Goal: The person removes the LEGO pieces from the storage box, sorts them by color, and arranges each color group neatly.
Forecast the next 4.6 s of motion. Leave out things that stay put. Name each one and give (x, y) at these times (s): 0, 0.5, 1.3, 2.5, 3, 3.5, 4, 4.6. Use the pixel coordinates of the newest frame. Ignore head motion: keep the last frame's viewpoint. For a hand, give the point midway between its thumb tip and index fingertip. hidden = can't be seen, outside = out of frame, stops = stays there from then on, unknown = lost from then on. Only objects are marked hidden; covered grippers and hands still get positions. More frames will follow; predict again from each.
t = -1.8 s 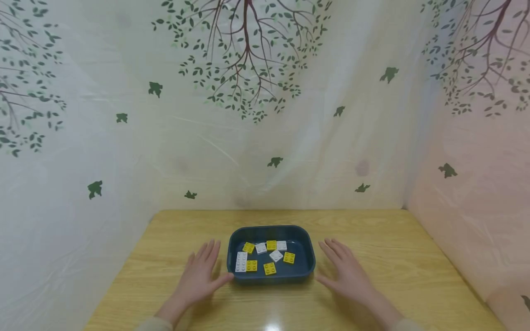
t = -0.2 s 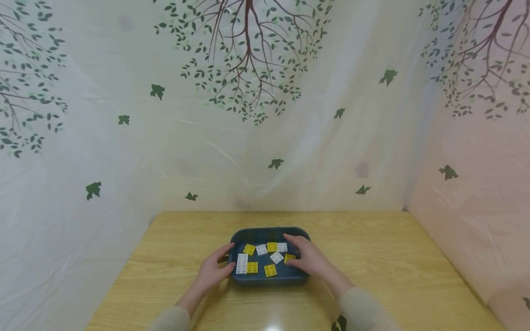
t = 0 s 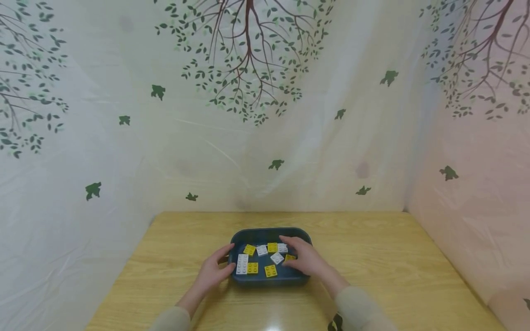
yellow square LEGO brick: (271, 271) (271, 271) (272, 274) (271, 275) (269, 266) (283, 258) (305, 248) (324, 247)
right hand: (282, 250) (272, 264) (271, 271) (271, 275) (269, 265) (283, 258) (305, 247) (325, 247)

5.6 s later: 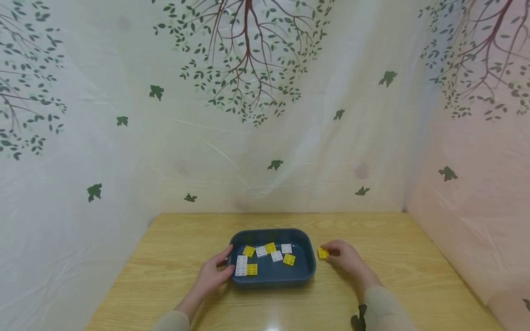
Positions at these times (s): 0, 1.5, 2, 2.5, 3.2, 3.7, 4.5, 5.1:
right hand: (325, 253) (326, 252) (310, 242) (287, 247) (268, 254) (257, 260) (252, 266) (251, 267)

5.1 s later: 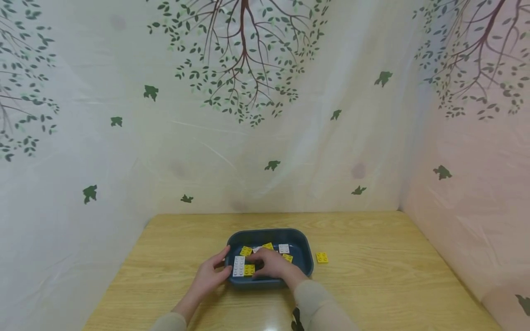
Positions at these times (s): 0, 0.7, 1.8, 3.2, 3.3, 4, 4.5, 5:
yellow square LEGO brick: (249, 270) (249, 271) (261, 255) (336, 257) stops
right hand: (249, 268) (250, 269) (263, 254) (338, 257) stops

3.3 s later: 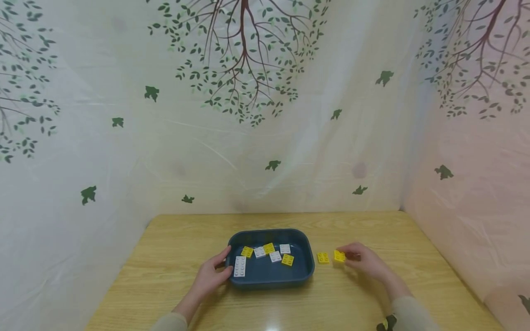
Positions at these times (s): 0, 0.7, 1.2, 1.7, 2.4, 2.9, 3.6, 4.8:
right hand: (341, 256) (344, 260) (342, 259) (341, 258) (340, 256) (323, 243) (293, 244) (267, 248)

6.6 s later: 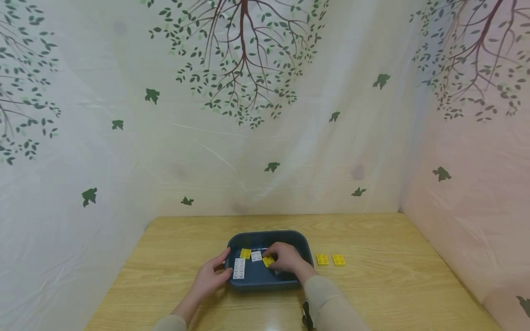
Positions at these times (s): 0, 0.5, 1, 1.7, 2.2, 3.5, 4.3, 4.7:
yellow square LEGO brick: (268, 261) (268, 259) (275, 255) (300, 257) (326, 256) (354, 259) stops
right hand: (267, 262) (266, 259) (273, 255) (297, 257) (325, 256) (353, 261) stops

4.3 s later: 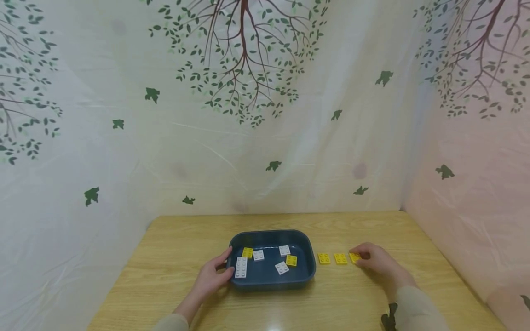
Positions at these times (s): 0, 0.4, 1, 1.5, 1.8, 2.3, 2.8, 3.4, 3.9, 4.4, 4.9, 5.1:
right hand: (354, 258) (353, 258) (342, 245) (302, 246) (283, 247) (263, 247) (252, 249) (249, 256) (248, 260) (247, 262) stops

